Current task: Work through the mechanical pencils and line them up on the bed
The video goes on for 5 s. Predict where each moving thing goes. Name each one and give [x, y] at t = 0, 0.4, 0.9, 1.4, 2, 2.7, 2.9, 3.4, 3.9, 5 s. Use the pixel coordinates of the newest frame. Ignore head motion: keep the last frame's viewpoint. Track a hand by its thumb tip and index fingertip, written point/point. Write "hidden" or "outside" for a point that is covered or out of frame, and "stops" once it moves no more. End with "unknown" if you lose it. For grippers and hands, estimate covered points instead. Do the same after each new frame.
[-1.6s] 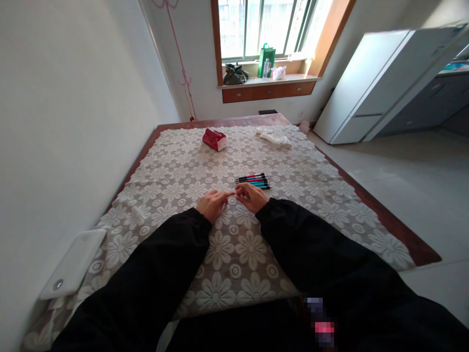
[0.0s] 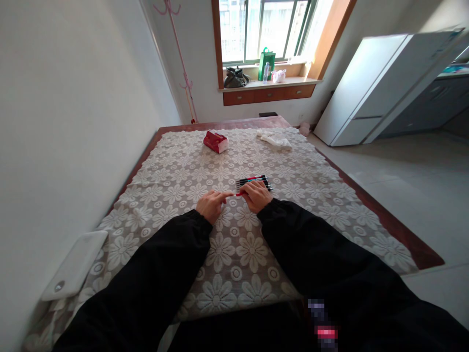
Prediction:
red mechanical pencil with black grip: [245, 195] [245, 194] [242, 195] [244, 189] [246, 193] [239, 197] [236, 199] [232, 202] stops
left hand: [220, 200]/[233, 195] [221, 199]/[232, 194] [221, 199]/[233, 195] [223, 195]/[227, 193] [223, 195]/[226, 194] [226, 201]/[232, 198] [228, 201]/[231, 195] [232, 205]/[231, 202] stops
right hand: [242, 194]/[240, 194] [243, 193]/[241, 194] [240, 196]/[237, 196] [243, 193]/[236, 185] [243, 189]/[245, 183] [240, 197]/[234, 198] [237, 200]/[233, 197] [235, 203]/[233, 202] [234, 204]/[234, 202] [234, 201]/[238, 202]

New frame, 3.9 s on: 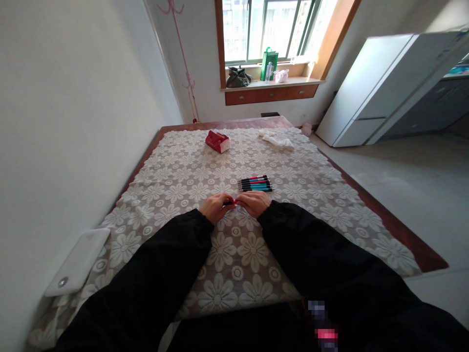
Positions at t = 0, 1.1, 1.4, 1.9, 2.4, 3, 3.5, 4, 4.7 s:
red mechanical pencil with black grip: [234, 202] [234, 201] [235, 199] [240, 193] [239, 194] [249, 191] [256, 192] stops
left hand: [234, 205]/[232, 202] [234, 204]/[230, 201] [234, 203]/[230, 202] [227, 196]/[226, 197] [227, 195]/[226, 201] [227, 198]/[227, 198] [227, 199]/[228, 198] [232, 204]/[234, 195] [248, 197]/[233, 180]
right hand: [236, 204]/[235, 202] [236, 201]/[239, 202] [237, 200]/[240, 201] [244, 193]/[244, 194] [242, 195]/[243, 195] [254, 191]/[252, 189] [261, 193]/[257, 175] [262, 195]/[266, 169] [259, 192]/[270, 174]

